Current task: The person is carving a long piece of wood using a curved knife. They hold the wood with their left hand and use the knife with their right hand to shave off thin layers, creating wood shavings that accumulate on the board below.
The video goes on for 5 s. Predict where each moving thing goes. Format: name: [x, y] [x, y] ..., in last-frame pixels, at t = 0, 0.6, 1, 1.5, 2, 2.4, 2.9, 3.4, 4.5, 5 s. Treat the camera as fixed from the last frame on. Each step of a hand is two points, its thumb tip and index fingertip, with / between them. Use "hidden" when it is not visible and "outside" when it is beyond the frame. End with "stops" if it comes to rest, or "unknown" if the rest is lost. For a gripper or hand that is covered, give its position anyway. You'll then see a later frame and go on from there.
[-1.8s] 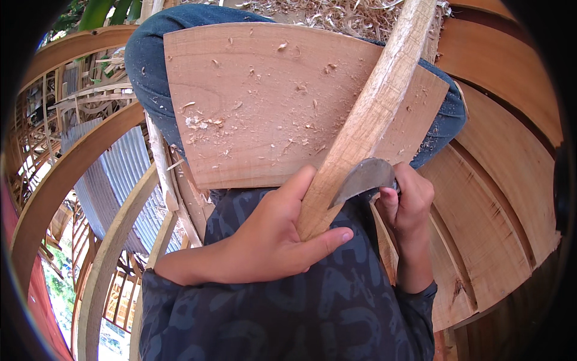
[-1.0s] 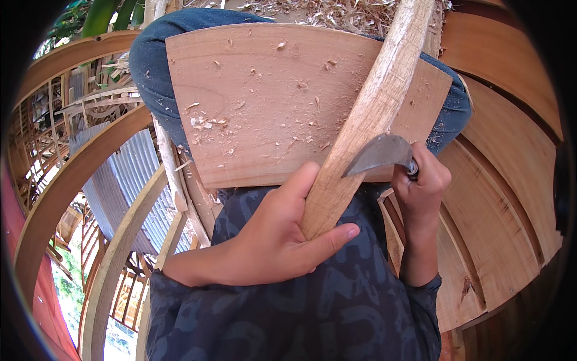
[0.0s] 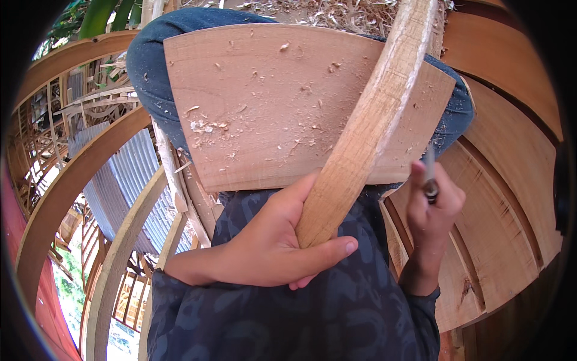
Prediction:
long wooden stick: [387, 95] [387, 87] [386, 92] [383, 88] [398, 71] [381, 65] [370, 61] [376, 62] [375, 67] [368, 62]
curved knife: [430, 171] [482, 151] [393, 163] [374, 177] [475, 142] [377, 150] [462, 145] [462, 102] [384, 137] [361, 150]
left hand: [351, 245]/[348, 177] [342, 248]/[333, 196] [346, 234]/[324, 202] [344, 231]/[325, 194] [343, 250]/[335, 203] [336, 230]/[331, 179] [320, 228]/[320, 167] [322, 250]/[322, 182] [330, 233]/[317, 187] [330, 235]/[316, 192]
right hand: [418, 168]/[423, 183] [463, 146]/[460, 171] [403, 148]/[416, 166] [387, 172]/[401, 186] [462, 137]/[459, 155] [392, 143]/[402, 159] [449, 145]/[451, 159] [459, 118]/[457, 132] [413, 124]/[416, 139] [384, 149]/[394, 165]

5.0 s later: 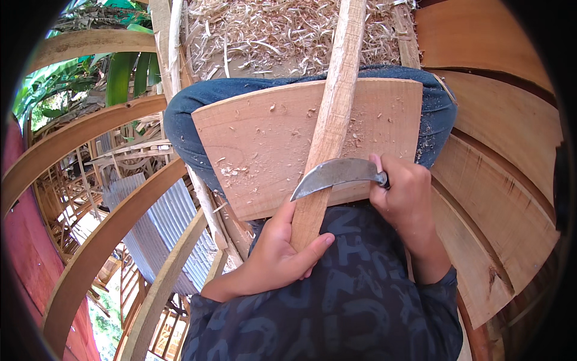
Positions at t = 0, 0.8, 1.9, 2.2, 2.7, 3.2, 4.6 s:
long wooden stick: [338, 99] [340, 100] [335, 91] [343, 92] [326, 87] [335, 83] [337, 74]
curved knife: [354, 170] [489, 118] [370, 161] [372, 141] [406, 120] [358, 145] [369, 130]
left hand: [333, 239]/[320, 208] [323, 251]/[315, 218] [328, 242]/[320, 196] [335, 238]/[327, 199] [311, 246]/[312, 201] [325, 236]/[314, 205] [330, 234]/[319, 191]
right hand: [373, 164]/[386, 176] [472, 117]/[473, 140] [385, 154]/[398, 169] [389, 127]/[395, 140] [410, 131]/[415, 142] [381, 136]/[391, 150] [395, 124]/[403, 135]

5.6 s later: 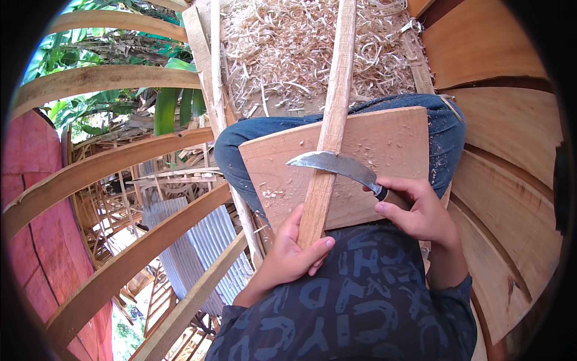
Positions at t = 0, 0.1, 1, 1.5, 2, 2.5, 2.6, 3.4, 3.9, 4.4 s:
long wooden stick: [336, 106] [335, 107] [332, 104] [330, 105] [328, 107] [330, 106] [331, 107] [332, 110] [345, 104] [373, 67]
curved knife: [353, 170] [349, 188] [354, 172] [342, 186] [354, 168] [362, 154] [374, 139] [385, 114] [382, 145] [404, 118]
left hand: [333, 241]/[325, 204] [331, 244]/[323, 204] [328, 247]/[319, 206] [324, 248]/[316, 206] [327, 245]/[318, 202] [326, 242]/[317, 199] [326, 244]/[319, 200] [329, 248]/[322, 209] [341, 252]/[335, 216] [332, 199]/[344, 199]
right hand: [379, 211]/[374, 187] [379, 211]/[374, 187] [382, 206]/[373, 188] [375, 216]/[367, 194] [382, 200]/[375, 180] [376, 182]/[382, 159] [380, 181]/[386, 157] [391, 156]/[387, 143] [386, 183]/[386, 175] [372, 165]/[394, 154]

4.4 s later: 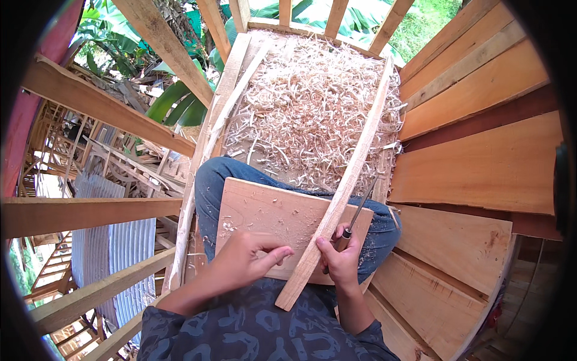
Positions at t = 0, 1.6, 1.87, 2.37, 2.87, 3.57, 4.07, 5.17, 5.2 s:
long wooden stick: [352, 171] [363, 176] [360, 163] [366, 149] [365, 165] [358, 182] [355, 182] [347, 183] [345, 184]
curved knife: [356, 214] [381, 213] [378, 213] [376, 207] [372, 206] [353, 221] [348, 216] [347, 223] [345, 224]
left hand: [290, 248]/[294, 253] outside outside/[359, 353] outside outside unknown
right hand: [319, 238]/[338, 236] [352, 238]/[365, 232] [350, 239]/[362, 235] [343, 236]/[358, 231] [337, 240]/[351, 239] [321, 242]/[338, 241] [318, 241]/[334, 237] stops

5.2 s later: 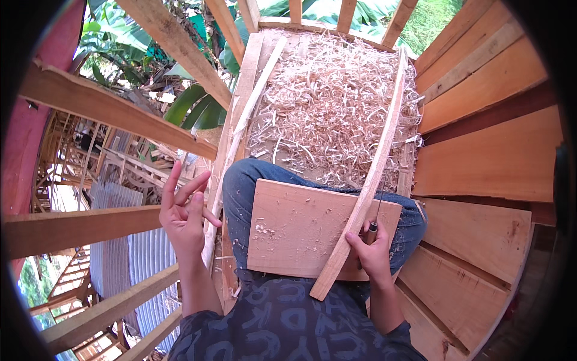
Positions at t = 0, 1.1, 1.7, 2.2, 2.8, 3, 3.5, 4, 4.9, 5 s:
long wooden stick: [373, 179] [350, 190] [343, 182] [338, 180] [344, 183] [349, 184] [350, 185] [351, 187] [356, 188] [357, 189]
curved knife: [376, 219] [376, 231] [368, 234] [359, 239] [351, 239] [339, 243] [359, 231] [343, 248] [349, 246] [349, 246]
left hand: [194, 195]/[188, 168] [326, 278]/[325, 271] [304, 267]/[301, 269] [295, 257]/[303, 263] [316, 271]/[314, 257] [322, 275]/[314, 260] [319, 281]/[311, 266] [316, 282]/[313, 260] [317, 282]/[313, 263] [322, 286]/[319, 267]
right hand: [348, 235]/[364, 233] [362, 240]/[361, 253] [354, 240]/[353, 252] [345, 242]/[348, 250] [349, 245]/[352, 258] [338, 251]/[346, 257] [356, 240]/[368, 251] [340, 254]/[362, 260] [344, 254]/[347, 263] [344, 255]/[347, 264]

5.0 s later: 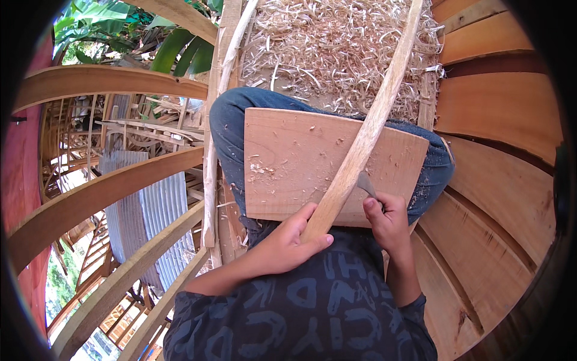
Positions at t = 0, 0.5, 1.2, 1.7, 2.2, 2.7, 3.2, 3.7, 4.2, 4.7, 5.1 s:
long wooden stick: [377, 116] [376, 122] [375, 137] [371, 143] [368, 149] [362, 153] [364, 151] [361, 153] [365, 156] [367, 159] [372, 159]
curved knife: [368, 188] [364, 209] [380, 216] [423, 192] [371, 207] [379, 216] [349, 226] [376, 212] [363, 224] [352, 238] [357, 233]
left hand: [335, 239]/[331, 212] [335, 249]/[334, 218] [335, 257]/[334, 228] [333, 260]/[332, 227] [333, 253]/[323, 226] [324, 246]/[323, 221] [319, 249]/[323, 218] [318, 238]/[321, 222] [325, 254]/[328, 220] [337, 254]/[338, 225] [334, 258]/[335, 224]
right hand: [362, 198]/[365, 210] [359, 215]/[367, 222] [372, 224]/[394, 233] [410, 197]/[417, 211] [367, 213]/[395, 224] [372, 221]/[381, 228] [344, 232]/[374, 235] [371, 216]/[375, 225] [357, 228]/[360, 238] [346, 247]/[372, 249] [349, 242]/[386, 240]

